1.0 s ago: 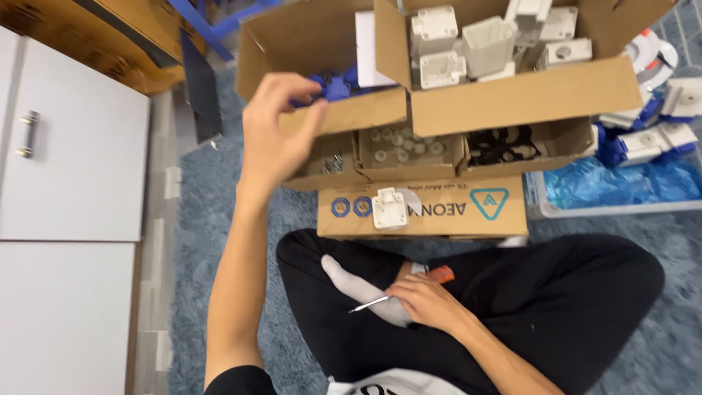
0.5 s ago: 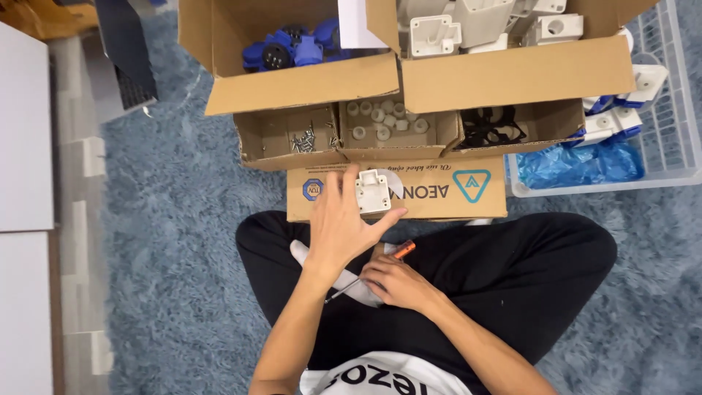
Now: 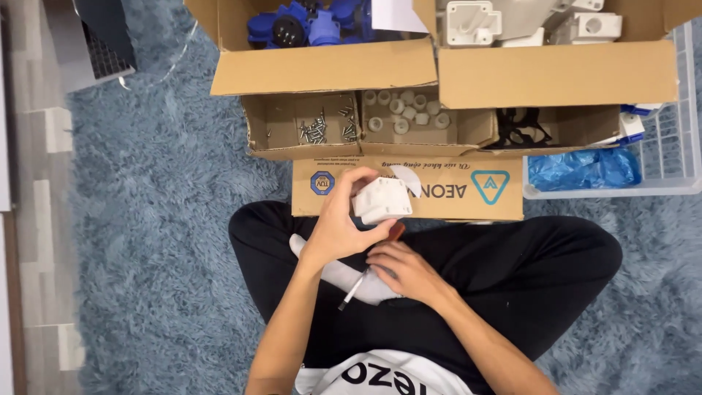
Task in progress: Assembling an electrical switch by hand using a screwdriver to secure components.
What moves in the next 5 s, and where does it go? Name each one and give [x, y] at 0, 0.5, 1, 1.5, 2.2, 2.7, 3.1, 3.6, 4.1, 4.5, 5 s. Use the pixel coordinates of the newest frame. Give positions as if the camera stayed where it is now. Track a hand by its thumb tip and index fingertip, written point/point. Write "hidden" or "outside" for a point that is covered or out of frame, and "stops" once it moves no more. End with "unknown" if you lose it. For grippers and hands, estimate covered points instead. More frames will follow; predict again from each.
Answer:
white plastic switch housing: [383, 201] [376, 198] [374, 193] stops
orange-handled screwdriver: [370, 268] [390, 272] stops
left hand: [392, 221]/[373, 171] [382, 216]/[377, 176] stops
right hand: [373, 265]/[369, 264] [405, 205]/[406, 178] [430, 210]/[427, 210] [380, 199]/[372, 196] [371, 195]/[364, 198] stops

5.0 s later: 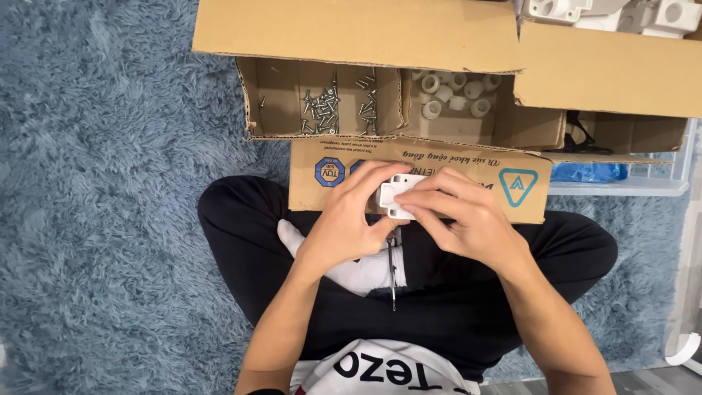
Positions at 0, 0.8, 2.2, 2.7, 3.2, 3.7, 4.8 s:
small white paper piece: hidden [418, 174] [436, 184] [432, 180] [428, 176] hidden hidden
right hand: [409, 201]/[397, 202] [429, 173]/[421, 165] [416, 170]/[406, 172] [416, 175]/[410, 178] [437, 168]/[430, 165] [429, 191]/[419, 187] [424, 211]/[416, 203]

